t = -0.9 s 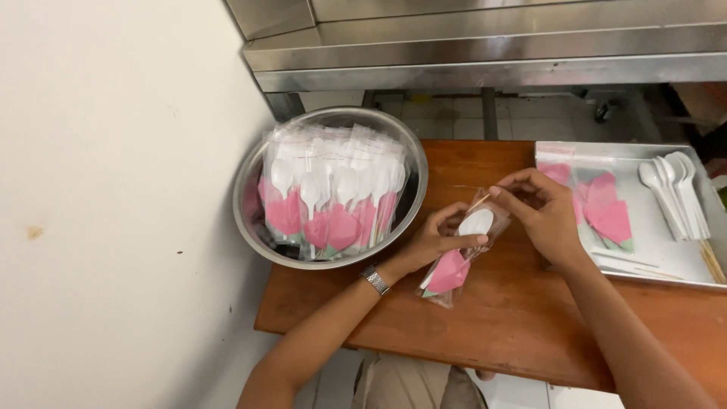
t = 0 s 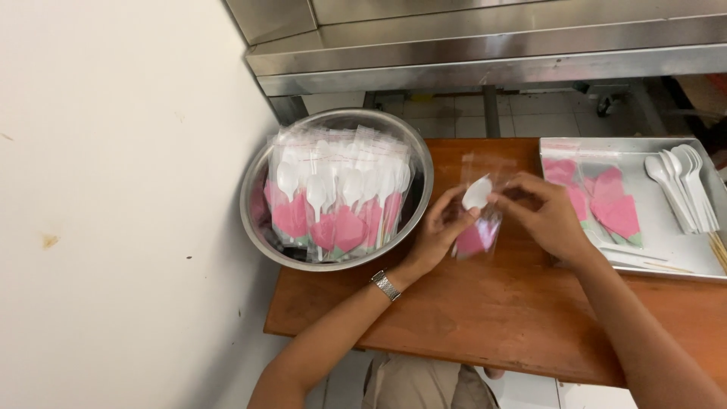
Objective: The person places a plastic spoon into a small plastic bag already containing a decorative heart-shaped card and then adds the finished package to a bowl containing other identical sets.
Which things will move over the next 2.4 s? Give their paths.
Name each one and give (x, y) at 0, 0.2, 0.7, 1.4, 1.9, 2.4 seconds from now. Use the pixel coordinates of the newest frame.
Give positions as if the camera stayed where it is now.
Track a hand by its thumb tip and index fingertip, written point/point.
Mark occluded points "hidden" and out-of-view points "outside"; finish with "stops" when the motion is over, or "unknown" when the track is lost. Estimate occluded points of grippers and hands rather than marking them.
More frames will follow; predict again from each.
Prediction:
clear plastic bag with white spoon and pink card: (477, 210) (492, 193) (494, 187) (478, 206) (464, 212) (417, 234)
left hand: (483, 212)/(474, 188) (489, 224)/(474, 180) (486, 223)/(475, 187) (472, 217)/(469, 209) (459, 208)/(480, 213) (408, 237)/(408, 201)
right hand: (486, 203)/(493, 195) (503, 190)/(506, 185) (492, 202)/(494, 197) (487, 221)/(481, 213) (483, 222)/(458, 223) (560, 150)/(535, 175)

